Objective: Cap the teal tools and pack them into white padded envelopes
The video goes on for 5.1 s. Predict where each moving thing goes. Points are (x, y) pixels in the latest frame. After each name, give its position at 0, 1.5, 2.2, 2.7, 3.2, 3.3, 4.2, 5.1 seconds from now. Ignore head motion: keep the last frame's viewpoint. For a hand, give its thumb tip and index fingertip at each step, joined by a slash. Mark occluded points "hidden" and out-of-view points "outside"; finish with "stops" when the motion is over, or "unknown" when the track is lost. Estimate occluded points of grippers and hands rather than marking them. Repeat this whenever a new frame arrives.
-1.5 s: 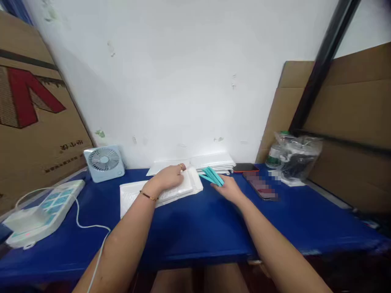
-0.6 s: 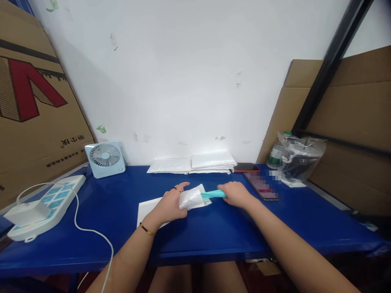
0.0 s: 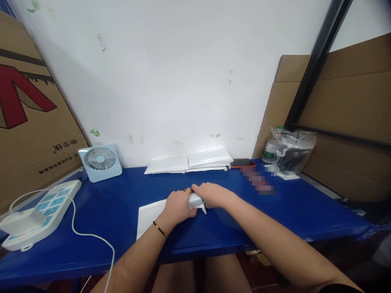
white padded envelope: (165, 215) (190, 201) (191, 207) stops
left hand: (194, 208)/(192, 196) (187, 229)/(189, 232) (194, 228)/(195, 213) (192, 225)/(193, 215) (191, 214)/(190, 216) (192, 217)/(193, 212) (196, 235)/(195, 213) (190, 241)/(191, 236)
right hand: (204, 200)/(196, 194) (218, 224)/(214, 228) (209, 234)/(205, 221) (210, 235)/(200, 218) (210, 233)/(200, 213) (209, 236)/(201, 219) (206, 235)/(201, 214) (211, 235)/(209, 232)

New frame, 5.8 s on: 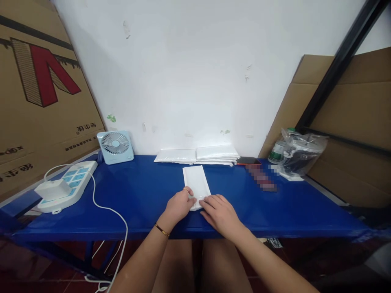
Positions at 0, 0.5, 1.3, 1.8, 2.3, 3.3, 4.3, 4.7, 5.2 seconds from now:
white padded envelope: (197, 186) (203, 169) (211, 151) (213, 153) (195, 183) (180, 160) (147, 178) (150, 177) (150, 177)
left hand: (194, 198)/(192, 198) (181, 183)/(180, 180) (185, 201)/(184, 191) (189, 196)/(186, 187) (182, 173)/(178, 169) (175, 137)/(165, 131) (182, 179)/(177, 161) (200, 184)/(198, 184) (197, 175)/(196, 173)
right hand: (205, 211)/(199, 204) (219, 174)/(218, 173) (209, 153)/(204, 147) (226, 149)/(225, 149) (213, 203)/(208, 180) (201, 194)/(200, 182) (220, 173)/(219, 173) (215, 182)/(214, 181) (223, 179)/(222, 176)

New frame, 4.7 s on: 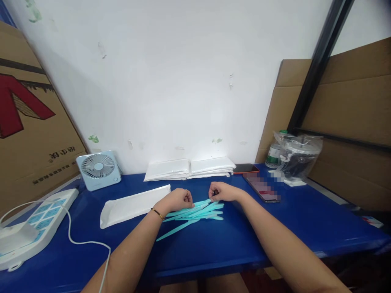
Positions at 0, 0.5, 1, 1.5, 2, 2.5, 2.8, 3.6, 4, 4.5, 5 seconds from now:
left hand: (195, 206)/(192, 205) (190, 194)/(190, 192) (198, 195)/(192, 202) (192, 205)/(189, 205) (189, 199)/(187, 201) (196, 201)/(192, 203) (195, 201)/(190, 203) (183, 194)/(181, 195) (185, 209)/(185, 209) (185, 197)/(183, 195) (193, 199)/(190, 198)
right hand: (212, 200)/(211, 199) (220, 195)/(218, 192) (217, 194)/(218, 193) (208, 202)/(208, 200) (214, 194)/(215, 194) (220, 207)/(219, 203) (219, 197)/(220, 195) (221, 190)/(224, 189) (205, 206)/(206, 203) (219, 190)/(219, 191) (217, 207)/(217, 205)

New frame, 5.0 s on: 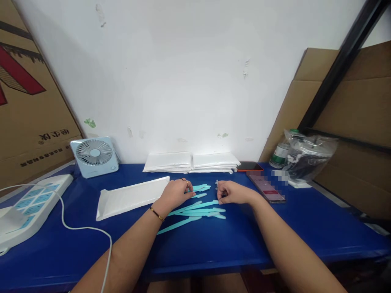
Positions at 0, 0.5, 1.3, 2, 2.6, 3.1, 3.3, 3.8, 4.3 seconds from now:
teal tool: hidden hidden hidden hidden hidden (198, 216) (198, 216) (198, 216) (201, 199)
left hand: (195, 195)/(191, 193) (185, 192)/(182, 193) (191, 200)/(187, 198) (194, 201)/(193, 202) (200, 211)/(197, 208) (197, 206)/(193, 203) (197, 210)/(193, 210) (195, 202)/(189, 198) (194, 197)/(191, 200)
right hand: (219, 204)/(219, 202) (225, 188)/(226, 188) (210, 199)/(211, 197) (206, 202)/(207, 199) (219, 213)/(220, 210) (219, 206)/(220, 202) (216, 212)/(217, 209) (217, 202)/(218, 198) (215, 197)/(217, 197)

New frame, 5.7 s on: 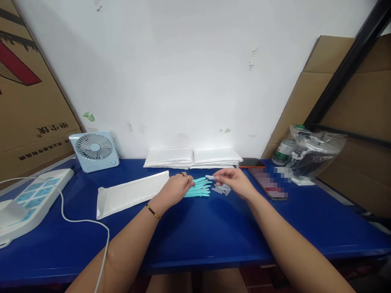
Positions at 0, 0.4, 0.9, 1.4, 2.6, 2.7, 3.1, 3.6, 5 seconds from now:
left hand: (195, 182)/(193, 189) (196, 182)/(194, 188) (195, 182)/(193, 188) (199, 185)/(195, 193) (197, 195)/(196, 195) (194, 194)/(194, 196) (193, 187)/(192, 189) (192, 183)/(193, 185) (194, 187)/(192, 191)
right hand: (216, 179)/(214, 176) (218, 176)/(215, 174) (219, 172)/(218, 174) (210, 180)/(208, 182) (222, 189)/(219, 188) (222, 191)/(219, 189) (225, 187)/(222, 186) (219, 182)/(217, 182) (222, 187)/(220, 188)

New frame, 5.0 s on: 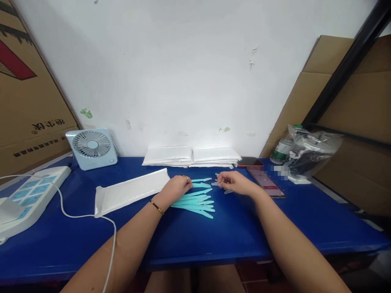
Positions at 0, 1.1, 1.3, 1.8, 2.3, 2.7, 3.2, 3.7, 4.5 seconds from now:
left hand: (193, 185)/(191, 189) (192, 178)/(190, 182) (193, 179)/(191, 182) (194, 191)/(193, 187) (193, 191)/(194, 192) (194, 190)/(195, 191) (192, 196)/(190, 198) (194, 191)/(192, 194) (198, 188)/(196, 189)
right hand: (220, 185)/(218, 186) (219, 176)/(219, 174) (217, 178)/(217, 176) (225, 187)/(223, 185) (213, 192)/(212, 191) (207, 193)/(206, 192) (227, 183)/(226, 180) (220, 185)/(219, 185) (206, 192)/(211, 195)

